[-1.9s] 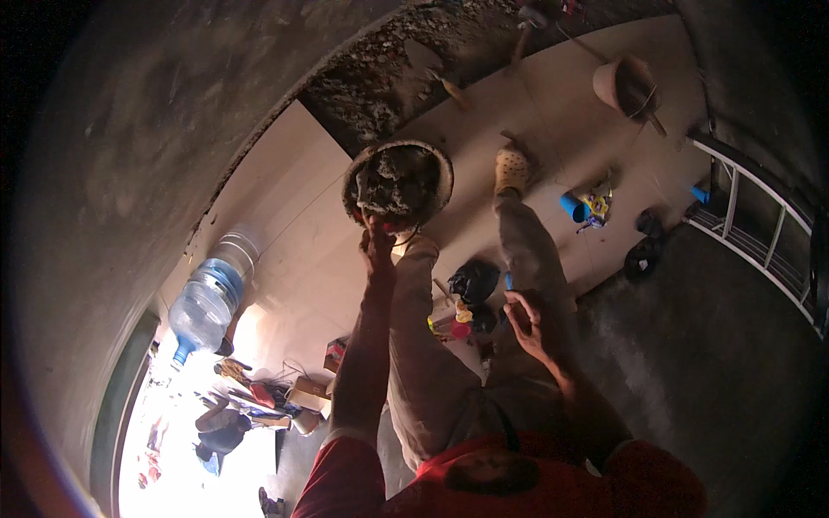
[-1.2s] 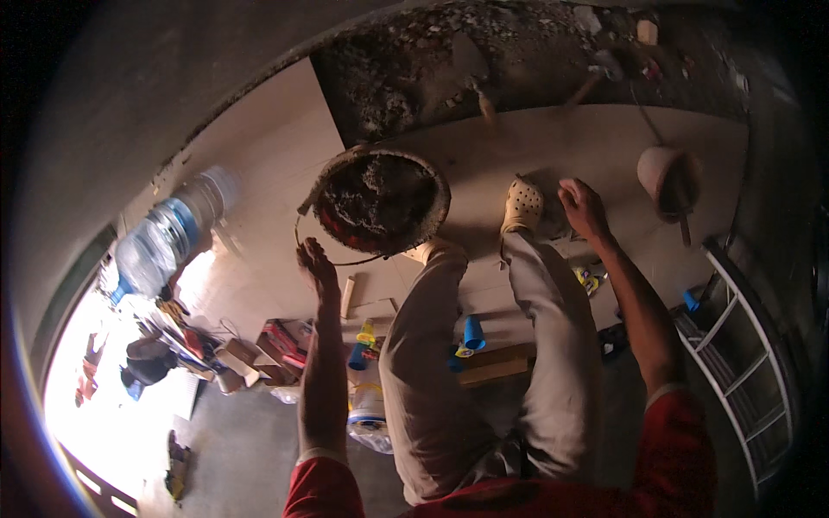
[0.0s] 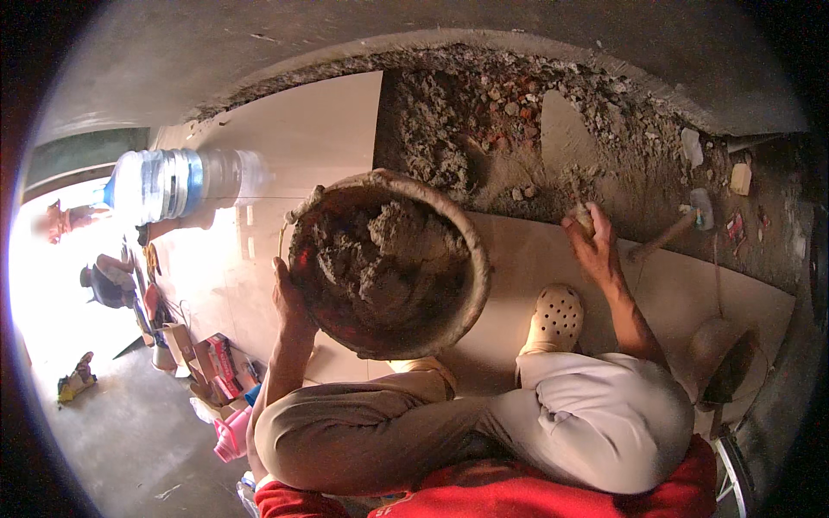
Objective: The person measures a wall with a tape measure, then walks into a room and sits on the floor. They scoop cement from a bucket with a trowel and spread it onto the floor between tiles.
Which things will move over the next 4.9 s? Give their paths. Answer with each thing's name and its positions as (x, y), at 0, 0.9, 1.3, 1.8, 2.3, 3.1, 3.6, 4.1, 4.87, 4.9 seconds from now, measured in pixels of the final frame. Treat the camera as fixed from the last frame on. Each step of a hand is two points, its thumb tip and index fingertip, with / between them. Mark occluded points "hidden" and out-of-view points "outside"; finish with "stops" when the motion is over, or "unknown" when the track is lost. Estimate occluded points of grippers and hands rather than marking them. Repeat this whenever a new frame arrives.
cement-crusted bucket with wire handle: (387, 264) (513, 200) (534, 195) (516, 210) (449, 223) (414, 272) (401, 281) (304, 278) (328, 283) (328, 282)
trowel with wooden handle: (570, 155) (565, 81) (634, 109) (610, 142) (614, 127) (618, 132) (482, 181) (337, 203) (632, 154) (640, 158)
left hand: (276, 255)/(304, 250) (522, 128)/(513, 120) (522, 142)/(517, 158) (470, 193)/(483, 195) (345, 253)/(369, 242) (306, 325)/(326, 302) (300, 317)/(310, 307) (242, 304)/(252, 297) stops
right hand: (569, 216)/(578, 213) (570, 180)/(593, 158) (628, 184)/(634, 162) (631, 198)/(634, 185) (613, 168)/(621, 155) (634, 184)/(645, 169) (503, 233)/(505, 229) (366, 229)/(374, 223) (642, 192)/(650, 196) (648, 192)/(655, 198)

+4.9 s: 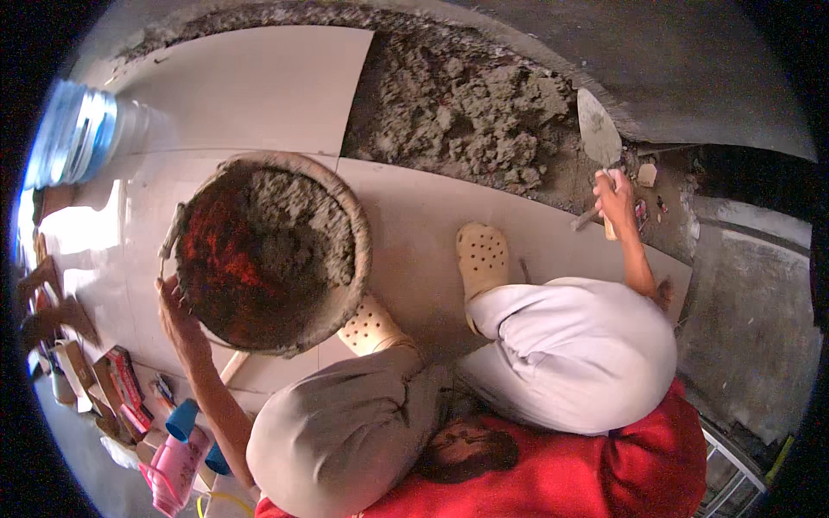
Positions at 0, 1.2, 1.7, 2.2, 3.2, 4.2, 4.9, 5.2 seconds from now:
cement-crusted bucket with wire handle: (271, 253) (244, 278) (253, 275) (259, 268) (260, 268) (260, 269) (256, 266) (252, 267)
trowel with wooden handle: (601, 145) (483, 96) (503, 122) (484, 125) (462, 140) (477, 79) (550, 149) (540, 174)
left hand: (161, 289)/(176, 274) (138, 276)/(157, 271) (139, 274)/(165, 262) (143, 272)/(160, 269) (144, 275)/(159, 274) (146, 276)/(169, 271) (146, 276)/(165, 268) (145, 278)/(160, 270)
right hand: (597, 171)/(598, 177) (505, 133)/(512, 130) (510, 164)/(517, 164) (505, 166)/(512, 159) (497, 173)/(502, 170) (490, 100)/(502, 106) (567, 165)/(574, 176) (561, 188)/(571, 187)

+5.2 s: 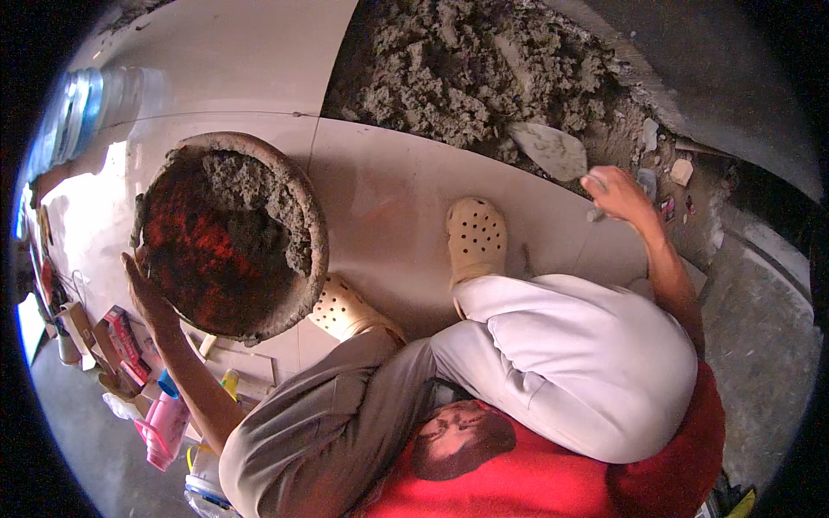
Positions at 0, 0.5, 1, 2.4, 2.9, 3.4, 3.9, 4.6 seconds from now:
cement-crusted bucket with wire handle: (233, 236) (230, 237) (249, 222) (252, 224) (252, 221) (253, 216) (260, 211) (248, 233)
trowel with wooden handle: (560, 157) (504, 139) (548, 106) (338, 206) (341, 217) (423, 78) (503, 1) (452, 62)
left hand: (126, 260)/(143, 245) (124, 261)/(144, 245) (138, 276)/(146, 255) (136, 242)/(151, 219) (133, 258)/(148, 238) (132, 270)/(151, 240) (133, 267)/(150, 240) (147, 278)/(160, 256)
right hand: (583, 178)/(595, 178) (544, 161)/(560, 159) (602, 155)/(601, 141) (362, 219)/(369, 198) (370, 227)/(385, 206) (524, 103)/(526, 91) (552, 49)/(557, 33) (471, 68)/(481, 96)

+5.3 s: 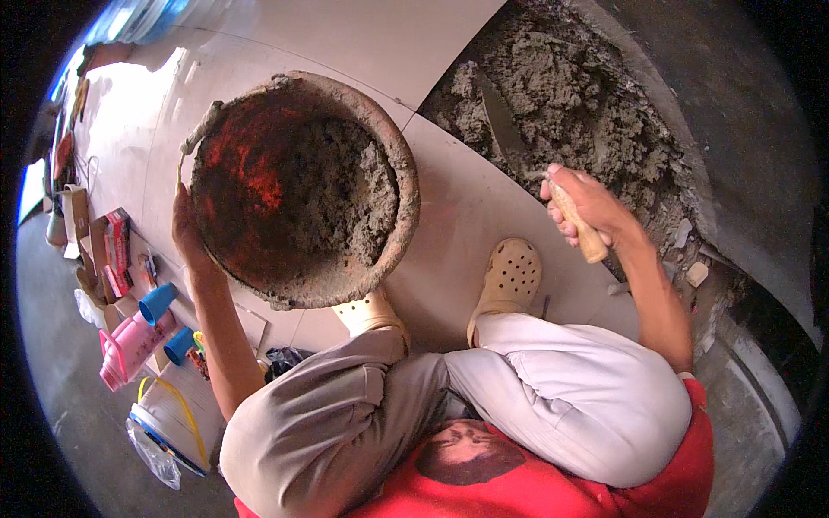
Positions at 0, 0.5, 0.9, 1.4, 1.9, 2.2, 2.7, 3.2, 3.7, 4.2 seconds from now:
trowel with wooden handle: (521, 149) (531, 123) (508, 129) (492, 114) (491, 114) (537, 152) (630, 127) (570, 105) (549, 91) (566, 102)
right hand: (549, 163)/(549, 196) (557, 135)/(575, 160) (542, 142)/(562, 151) (535, 123)/(556, 123) (533, 120)/(552, 120) (573, 169)/(587, 168) (634, 161)/(643, 171) (576, 113)/(580, 134) (575, 98)/(555, 116) (586, 116)/(582, 137)

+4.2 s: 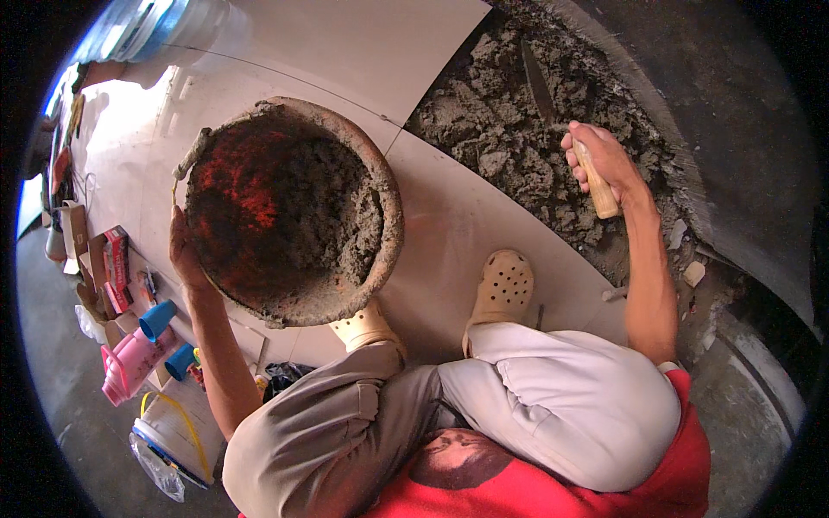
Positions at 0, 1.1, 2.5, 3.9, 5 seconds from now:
trowel with wooden handle: (552, 110) (545, 85) (579, 81) (539, 71) (531, 153)
right hand: (573, 123)/(570, 145) (553, 88)/(553, 108) (606, 124)/(608, 119) (564, 81)/(569, 100) (574, 182)/(587, 181)

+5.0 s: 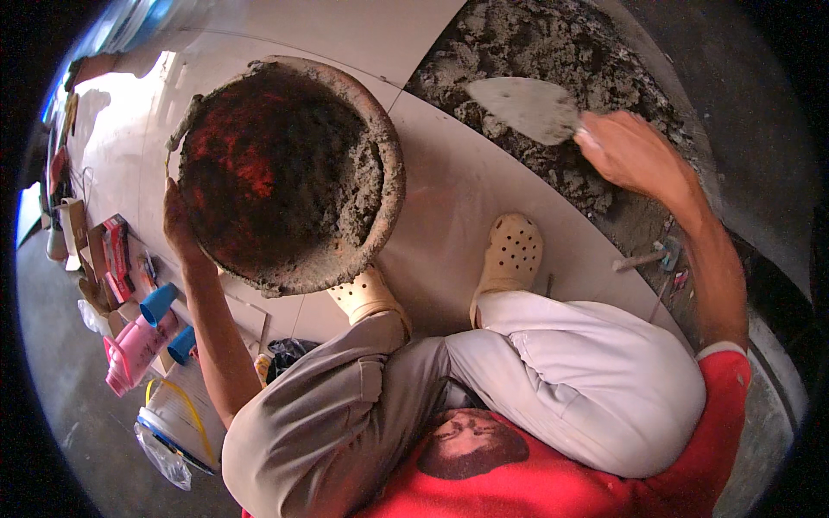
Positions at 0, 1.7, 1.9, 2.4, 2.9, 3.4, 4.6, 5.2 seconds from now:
cement-crusted bucket with wire handle: (290, 175) (266, 188) (270, 183) (267, 184) (269, 184) (263, 186) (372, 179) (356, 180)
trowel with wooden handle: (538, 113) (604, 59) (636, 98) (559, 21) (661, 139) (676, 170) (412, 128) (438, 171)
left hand: (172, 189)/(189, 172) (162, 198)/(184, 178) (164, 193)/(186, 176) (166, 191)/(189, 173) (161, 199)/(188, 177) (162, 196)/(189, 176) (237, 115)/(269, 95) (229, 138)/(261, 107)
right hand: (583, 142)/(596, 142) (618, 53)/(624, 68) (650, 96)/(663, 114) (587, 23)/(583, 36) (672, 139)/(683, 156) (690, 179)/(690, 195) (424, 193)/(428, 174) (460, 223)/(456, 198)

